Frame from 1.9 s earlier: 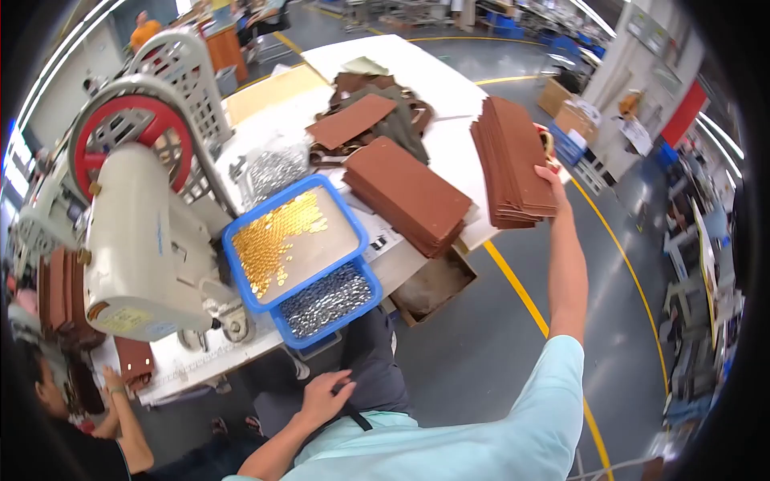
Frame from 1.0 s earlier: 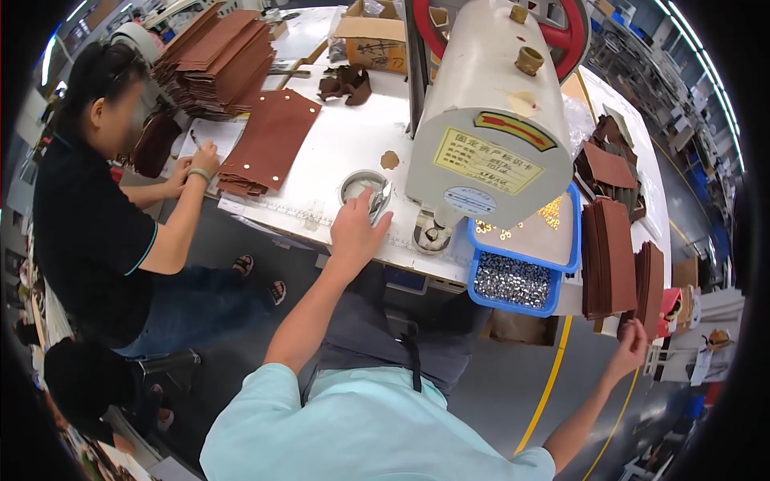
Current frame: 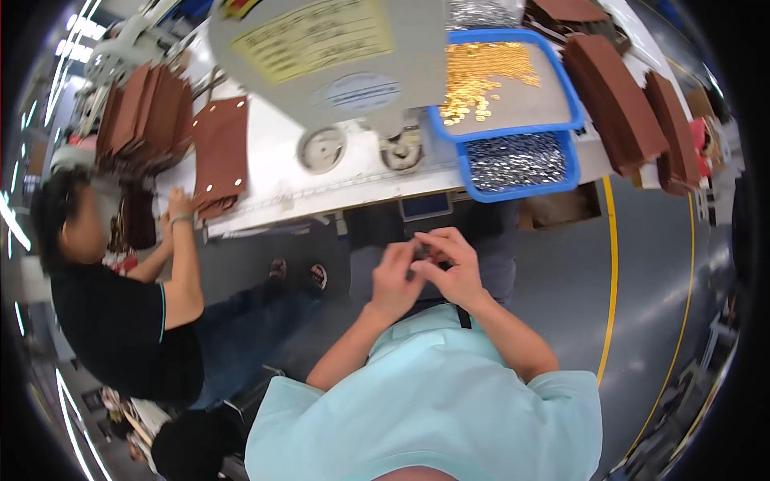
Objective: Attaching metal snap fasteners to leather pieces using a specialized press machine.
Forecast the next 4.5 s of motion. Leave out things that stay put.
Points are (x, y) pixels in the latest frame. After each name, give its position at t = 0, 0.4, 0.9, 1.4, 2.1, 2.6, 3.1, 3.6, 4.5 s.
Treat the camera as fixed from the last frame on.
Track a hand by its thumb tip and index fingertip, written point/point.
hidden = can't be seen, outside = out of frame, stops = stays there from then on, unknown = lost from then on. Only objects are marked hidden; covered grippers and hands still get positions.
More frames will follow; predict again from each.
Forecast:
small metal thread snips: (420, 253) (437, 253) (588, 147) hidden hidden hidden hidden hidden hidden
brown leather piece with white backing: (620, 96) (620, 96) (620, 96) (620, 96) (608, 88) (629, 93) (460, 237) (427, 260) (416, 268)
left hand: (423, 262)/(419, 240) (420, 268)/(420, 241) (437, 273)/(437, 255) (432, 278)/(432, 265) (439, 270)/(438, 257) (535, 198)/(528, 155) (445, 246)/(449, 233) (400, 228)/(408, 212) (410, 236)/(429, 225)
right hand: (416, 263)/(416, 241) (425, 256)/(422, 251) (582, 136)/(592, 122) (565, 136)/(561, 120) (618, 127)/(625, 110) (627, 176)/(635, 163) (534, 177)/(535, 163) (489, 105)/(485, 100) (432, 237)/(421, 232)

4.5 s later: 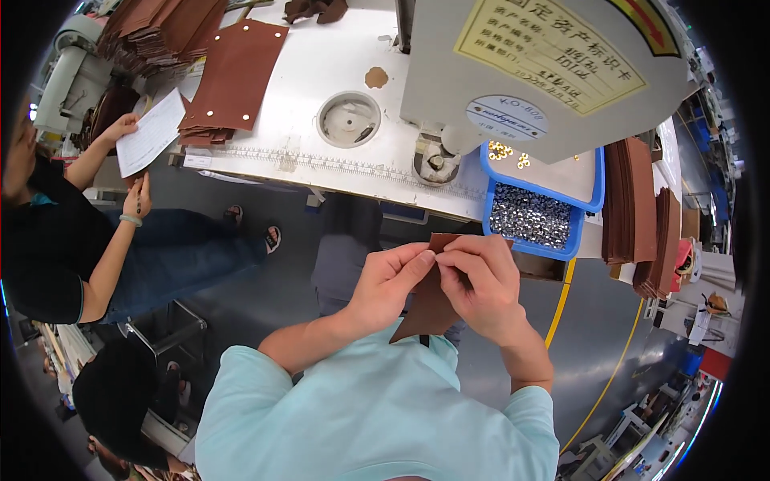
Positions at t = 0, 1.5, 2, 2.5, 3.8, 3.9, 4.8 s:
brown leather piece with white backing: (433, 295) (427, 307) (418, 309) (415, 310) (433, 315) (430, 315) (408, 263)
left hand: (426, 255)/(445, 249) (415, 323)/(424, 326) (415, 328)/(424, 325) (411, 337)/(422, 328) (430, 327)/(430, 305) (437, 329)/(432, 298) (389, 266)/(398, 243)
right hand: (447, 264)/(444, 258) (510, 219)/(508, 212) (443, 323)/(436, 315) (442, 329)/(431, 322) (433, 323)/(438, 315) (431, 319)/(436, 314) (541, 139)/(542, 137)

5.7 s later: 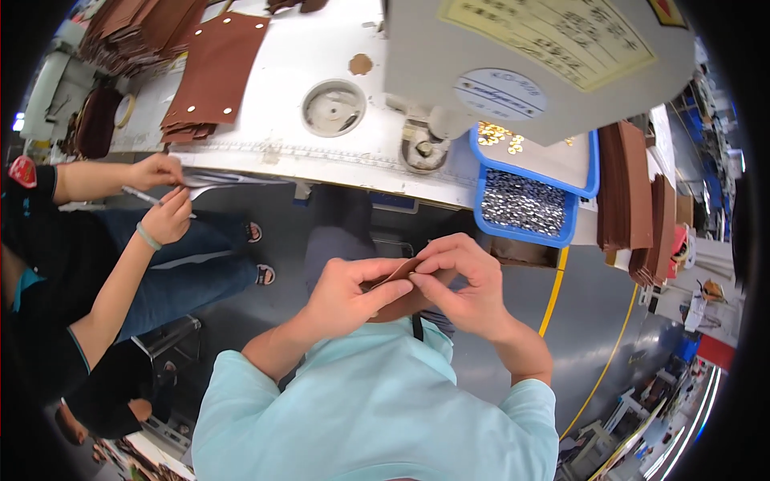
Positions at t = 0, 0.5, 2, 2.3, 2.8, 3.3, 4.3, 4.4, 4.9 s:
brown leather piece with white backing: (403, 292) (417, 268) (399, 304) (399, 303) (402, 293) (412, 302) (403, 296) (393, 291) (420, 287)
left hand: (407, 286)/(416, 268) (400, 301)/(406, 296) (401, 336)/(402, 343) (400, 334)/(400, 337) (397, 325)/(399, 324) (396, 320)/(404, 319) (384, 294)/(390, 257) (350, 286)/(352, 258) (402, 285)/(405, 264)
right hand: (418, 277)/(420, 267) (505, 202)/(503, 188) (428, 341)/(421, 332) (424, 336)/(417, 328) (421, 329)/(418, 318) (420, 332)/(415, 310) (414, 317)/(410, 252) (445, 315)/(435, 240) (450, 260)/(449, 244)

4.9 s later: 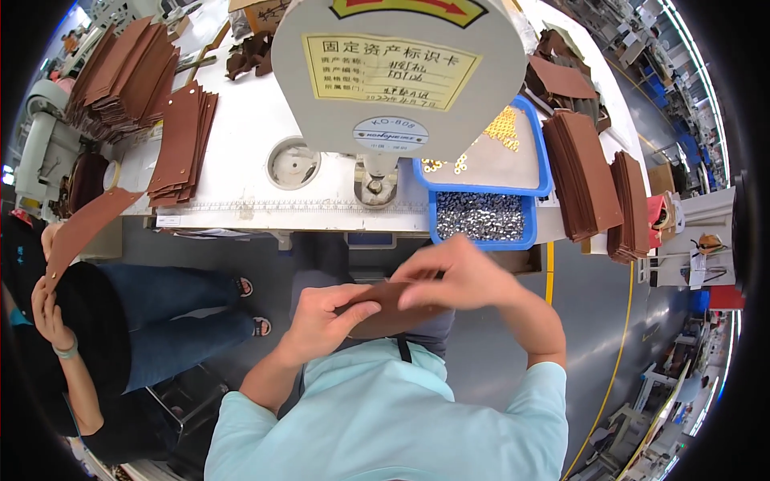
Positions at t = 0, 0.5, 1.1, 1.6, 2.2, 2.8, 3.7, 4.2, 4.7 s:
brown leather piece with white backing: (390, 309) (381, 297) (383, 315) (390, 308) (367, 315) (356, 310) (399, 325) (378, 320) (361, 279)
left hand: (373, 309)/(373, 291) (358, 277)/(368, 258) (378, 289)/(390, 268) (369, 310)/(372, 295) (373, 337)/(375, 337) (373, 348)/(380, 346) (384, 337)/(387, 316) (387, 328)/(385, 291) (342, 295)/(348, 271)
right hand: (412, 280)/(410, 266) (470, 167)/(470, 163) (396, 288)/(395, 279) (459, 230)/(456, 217) (463, 232)/(462, 226) (395, 347)/(389, 343) (400, 330)/(393, 317) (395, 319)/(385, 308) (466, 162)/(465, 155)

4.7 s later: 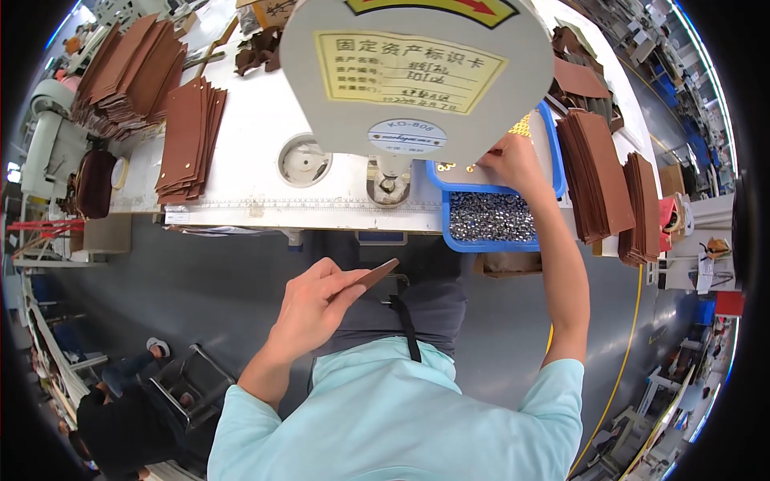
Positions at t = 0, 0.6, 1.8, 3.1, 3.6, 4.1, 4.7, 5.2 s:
brown leather piece with white backing: (374, 275) (393, 301) (398, 324) (391, 312) (398, 312) (395, 328) (375, 329) (356, 304)
left hand: (354, 292)/(361, 268) (375, 297)/(394, 272) (389, 321)/(408, 301) (380, 346)/(386, 344) (380, 341)/(383, 335) (390, 349)/(385, 332) (376, 337)/(375, 304) (325, 297)/(328, 280)
right hand: (481, 158)/(480, 151) (439, 253)/(437, 247) (397, 312)/(410, 293) (405, 334)/(397, 327) (403, 347)/(394, 328) (398, 343)/(389, 334) (381, 334)/(385, 305) (401, 311)/(389, 293)

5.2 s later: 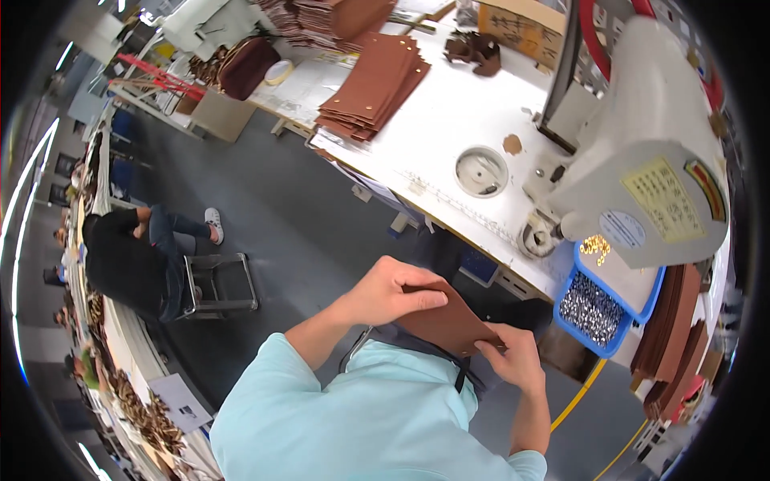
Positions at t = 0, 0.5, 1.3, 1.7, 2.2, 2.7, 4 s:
brown leather piece with white backing: (443, 317) (442, 245) (409, 72) (369, 78) stops
brown leather piece with white backing: (676, 322) (676, 322) (676, 322) (676, 322) (676, 322) (676, 322) (705, 333)
left hand: (441, 301)/(450, 287) (429, 270)/(433, 238) (394, 71)/(400, 46) (347, 70)/(336, 53) (373, 88)/(353, 51) (390, 111)/(374, 133) (523, 349)/(528, 338)
right hand: (477, 345)/(478, 324) (460, 285)/(458, 266) (474, 318)/(475, 304) (486, 336)/(488, 324) (473, 333)/(480, 321) (630, 361)/(635, 356) (677, 384)/(684, 382)

